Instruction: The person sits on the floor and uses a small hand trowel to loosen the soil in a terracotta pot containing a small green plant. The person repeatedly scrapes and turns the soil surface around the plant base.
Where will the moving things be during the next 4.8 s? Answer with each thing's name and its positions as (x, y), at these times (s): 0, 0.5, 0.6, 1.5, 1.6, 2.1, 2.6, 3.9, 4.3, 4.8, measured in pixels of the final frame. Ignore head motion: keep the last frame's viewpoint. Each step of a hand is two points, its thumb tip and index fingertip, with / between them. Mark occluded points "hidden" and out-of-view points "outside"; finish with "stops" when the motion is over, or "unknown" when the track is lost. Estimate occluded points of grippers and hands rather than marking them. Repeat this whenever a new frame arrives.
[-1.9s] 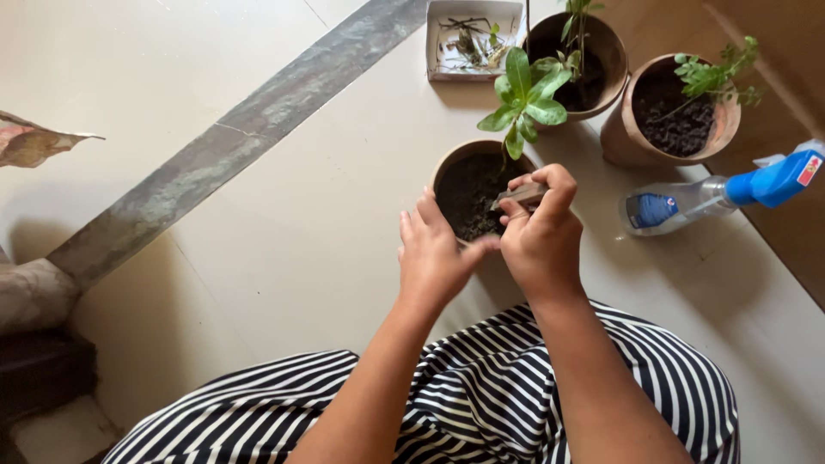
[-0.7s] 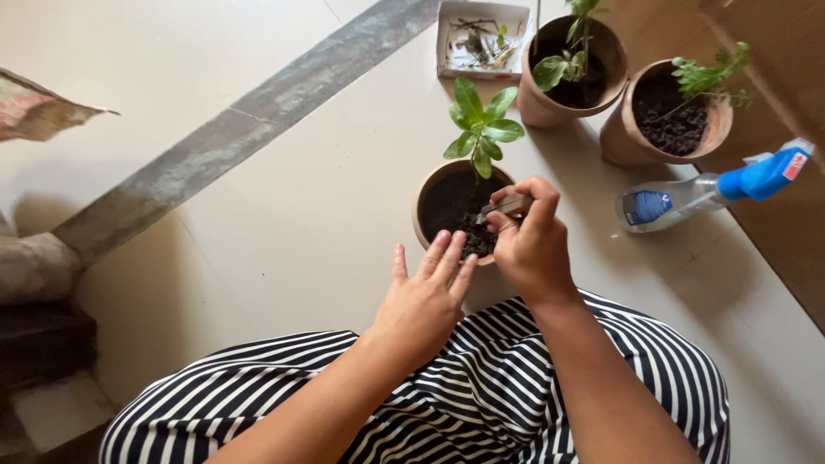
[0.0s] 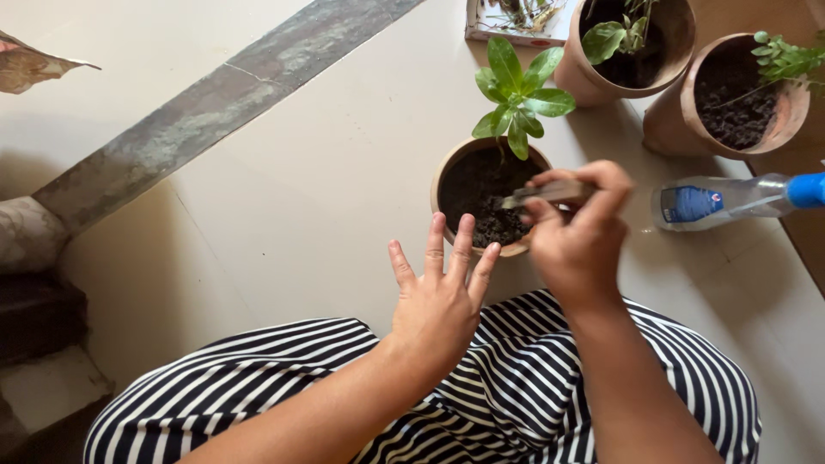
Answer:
small wooden-handled trowel: (547, 195) (564, 193) (527, 193) (513, 191) (529, 197) (521, 188) (527, 209) (570, 190) (583, 200) (552, 195)
left hand: (462, 304)/(492, 245) (461, 305)/(492, 247) (464, 302)/(494, 246) (463, 302)/(494, 246) (461, 299)/(495, 243) (457, 310)/(498, 247) (454, 313)/(496, 248) (473, 296)/(515, 250) stops
right hand: (539, 193)/(584, 166) (544, 195)/(602, 186) (520, 197)/(558, 177) (506, 194)/(546, 173) (524, 194)/(569, 183) (514, 190)/(551, 168) (514, 210)/(551, 206) (557, 190)/(601, 177) (561, 195)/(624, 184) (527, 196)/(570, 172)

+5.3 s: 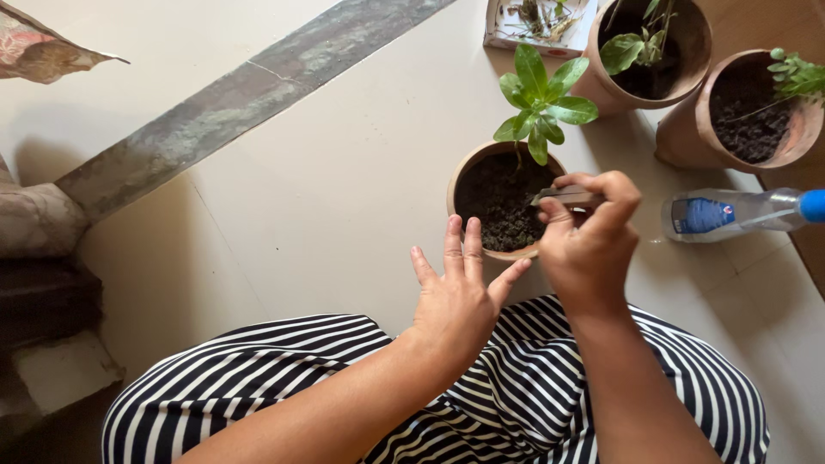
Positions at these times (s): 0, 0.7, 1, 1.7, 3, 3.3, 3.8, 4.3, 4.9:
small wooden-handled trowel: (567, 196) (567, 194) (581, 201) (599, 200) (578, 196) (584, 203) (578, 200) (565, 193) (544, 205)
right hand: (548, 195)/(591, 180) (553, 195)/(595, 174) (570, 195)/(616, 180) (582, 197)/(634, 186) (568, 193)/(615, 184) (570, 200)/(621, 186) (555, 202)/(600, 171) (549, 195)/(592, 165) (530, 203)/(577, 180)

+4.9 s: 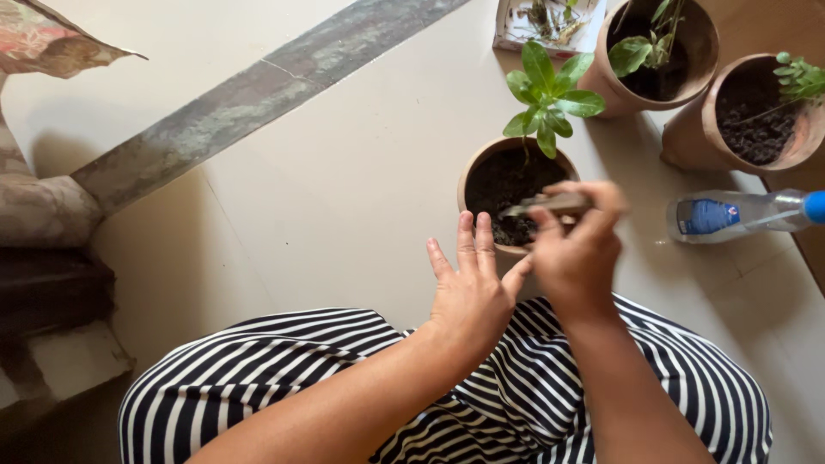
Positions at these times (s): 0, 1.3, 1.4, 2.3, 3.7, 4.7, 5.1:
small wooden-handled trowel: (550, 205) (573, 201) (564, 196) (575, 202) (591, 209) (586, 189) (607, 201)
right hand: (537, 204)/(583, 180) (570, 203)/(611, 188) (554, 198)/(595, 182) (562, 201)/(600, 184) (578, 210)/(621, 193) (568, 191)/(619, 175) (583, 196)/(644, 195)

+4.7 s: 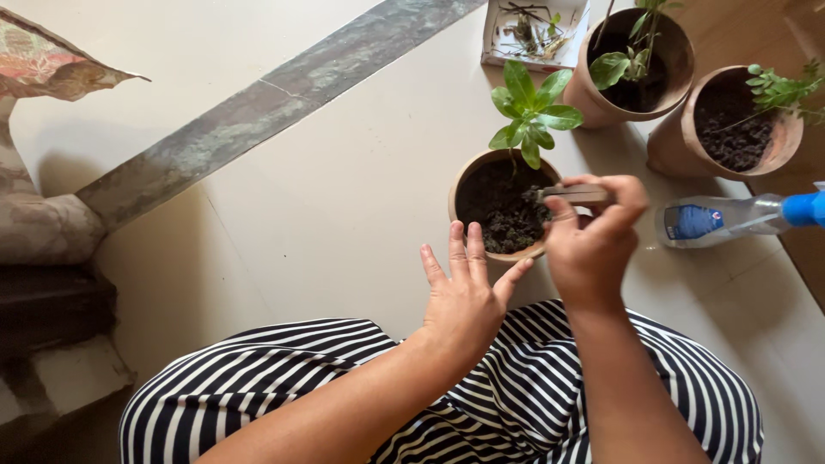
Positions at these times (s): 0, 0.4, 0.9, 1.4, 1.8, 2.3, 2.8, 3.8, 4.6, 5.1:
small wooden-handled trowel: (572, 195) (591, 206) (574, 205) (563, 204) (586, 212) (585, 208) (530, 203) (528, 201) (544, 199) (546, 204)
right hand: (555, 197)/(602, 181) (569, 201)/(625, 199) (551, 209)/(603, 191) (541, 200)/(586, 178) (555, 208)/(611, 204) (565, 203)/(619, 195) (518, 208)/(558, 189) (525, 202)/(564, 185) (522, 200)/(569, 165) (525, 210)/(585, 171)

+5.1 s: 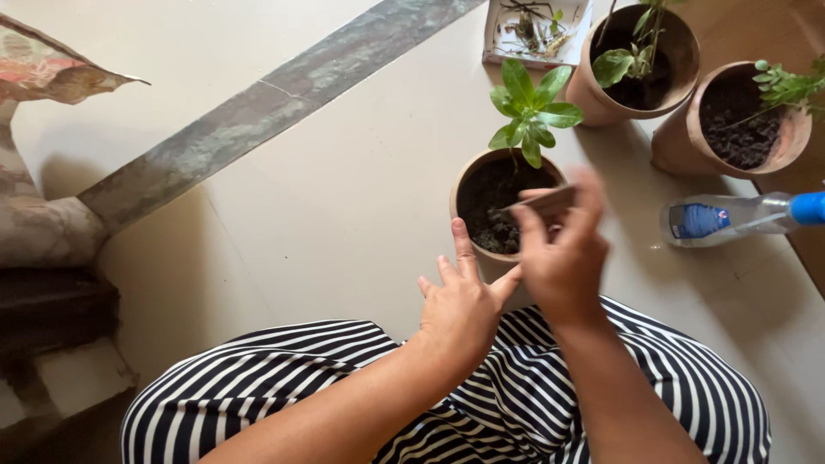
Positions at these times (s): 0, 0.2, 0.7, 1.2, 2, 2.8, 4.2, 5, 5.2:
small wooden-handled trowel: (543, 202) (525, 204) (552, 198) (584, 205) (540, 217) (526, 217) (596, 214) stops
right hand: (522, 208)/(582, 169) (504, 208)/(543, 175) (526, 208)/(594, 174) (557, 209)/(614, 182) (528, 221)/(566, 189) (500, 227)/(537, 192) (567, 212)/(633, 188) (563, 209)/(626, 182) (565, 208)/(629, 183)

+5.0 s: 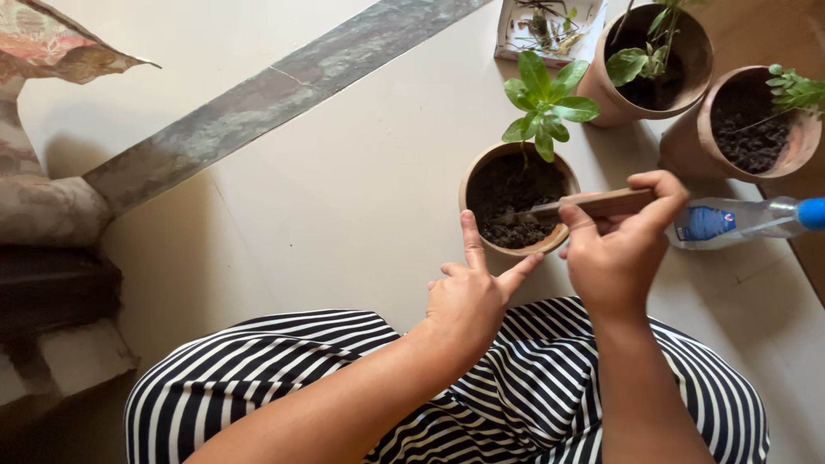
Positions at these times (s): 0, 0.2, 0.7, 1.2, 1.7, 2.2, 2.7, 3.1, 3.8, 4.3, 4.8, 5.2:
small wooden-handled trowel: (596, 205) (600, 207) (605, 212) (605, 213) (602, 213) (610, 213) (614, 214) (623, 208) (611, 207) (613, 207) (608, 208) (602, 213)
right hand: (571, 202)/(636, 176) (573, 202)/(639, 177) (581, 203)/(647, 173) (585, 204)/(651, 179) (585, 210)/(650, 174) (593, 209)/(660, 171) (595, 209)/(662, 172) (605, 201)/(675, 170) (595, 205)/(659, 163) (592, 202)/(658, 167) (589, 205)/(654, 166) (585, 213)/(644, 167)

